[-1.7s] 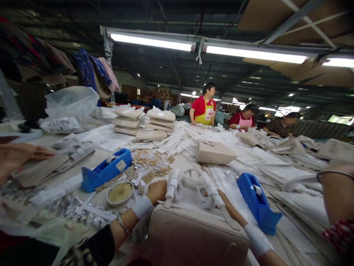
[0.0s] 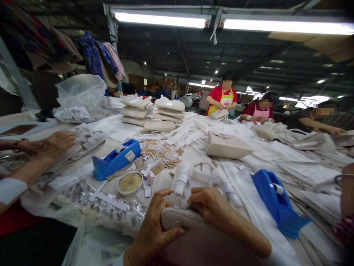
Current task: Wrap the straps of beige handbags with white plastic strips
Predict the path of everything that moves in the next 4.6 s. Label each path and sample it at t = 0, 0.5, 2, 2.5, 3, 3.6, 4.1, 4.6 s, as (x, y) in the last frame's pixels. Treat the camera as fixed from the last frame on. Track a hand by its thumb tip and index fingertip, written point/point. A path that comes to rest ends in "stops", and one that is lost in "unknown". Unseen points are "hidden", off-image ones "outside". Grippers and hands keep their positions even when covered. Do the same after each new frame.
beige handbag with wrapped straps: (202, 235) (206, 234) (209, 225) (210, 230) (204, 226) (193, 217) (187, 201) (186, 207)
left hand: (184, 230)/(174, 216) (185, 229)/(179, 202) unknown
right hand: (195, 205)/(193, 217) (194, 210)/(201, 221) (242, 218)/(242, 218) (263, 225)/(249, 228) (241, 217)/(237, 199) (194, 224)/(203, 215) unknown

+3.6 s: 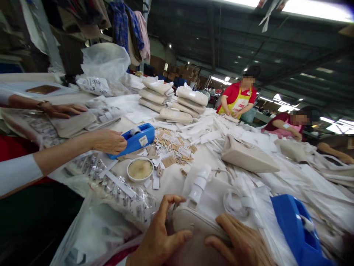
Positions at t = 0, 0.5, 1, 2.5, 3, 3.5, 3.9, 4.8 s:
beige handbag with wrapped straps: (207, 231) (205, 211) (200, 215) hidden (226, 229) (233, 231) (224, 225) (214, 220)
left hand: (187, 235)/(180, 206) (192, 237)/(193, 218) (172, 205)/(180, 190) unknown

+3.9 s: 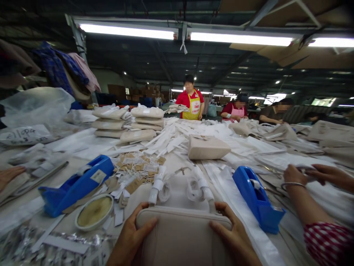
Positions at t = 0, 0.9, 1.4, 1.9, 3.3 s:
beige handbag with wrapped straps: (181, 229) (181, 228) (176, 224) (176, 220) (181, 228)
left hand: (156, 214)/(152, 207) (160, 218)/(171, 207) (165, 221)/(175, 214) (182, 169)/(185, 165) (176, 194)/(185, 190)
right hand: (212, 221)/(212, 209) (204, 209)/(210, 205) (180, 209)/(171, 210) (181, 210)/(171, 210) (180, 208)/(170, 201)

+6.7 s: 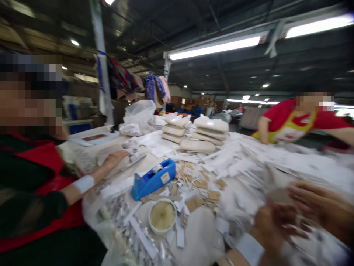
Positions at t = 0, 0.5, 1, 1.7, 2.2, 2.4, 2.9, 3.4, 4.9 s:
brown hang tag with string: (281, 197) (303, 214) (293, 232) (285, 215) (278, 211) (276, 212) (288, 219) (315, 194) (318, 202)
right hand: (273, 184)/(273, 190) (290, 196)/(295, 198) (279, 182)/(281, 185) (286, 201)/(283, 190) (273, 203)/(270, 197) (275, 197)/(270, 194) (283, 204)/(273, 197) (272, 191)/(279, 200) (298, 181)/(298, 187)

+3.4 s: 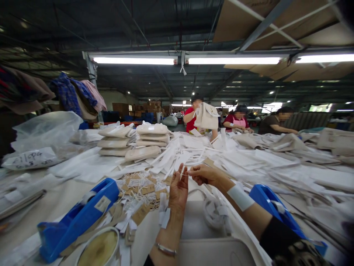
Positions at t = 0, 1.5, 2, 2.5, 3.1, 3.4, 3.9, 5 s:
brown hang tag with string: (207, 165) (211, 168) hidden hidden hidden (210, 183) (208, 180) (199, 182)
left hand: (180, 173)/(179, 172) (194, 177)/(193, 179) (199, 191)/(200, 197) (198, 195)/(199, 192) (197, 188)/(195, 186) (197, 185)/(193, 184) (199, 183)/(193, 181) (193, 182)/(195, 176)
right hand: (188, 174)/(194, 177) (202, 160)/(204, 164) (201, 177)/(203, 180) (198, 189)/(201, 192) (203, 185)/(201, 185) (208, 182)/(203, 179) (203, 177)/(204, 181) (199, 189)/(201, 186)

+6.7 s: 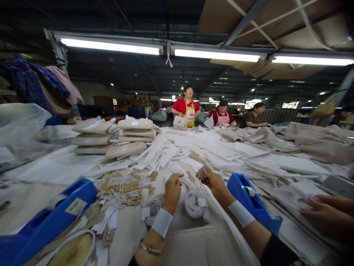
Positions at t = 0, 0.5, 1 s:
left hand: (179, 182)/(185, 177) (174, 173)/(176, 172) (182, 187)/(187, 189)
right hand: (203, 169)/(201, 172) (185, 230)/(173, 223) (175, 254)/(168, 240)

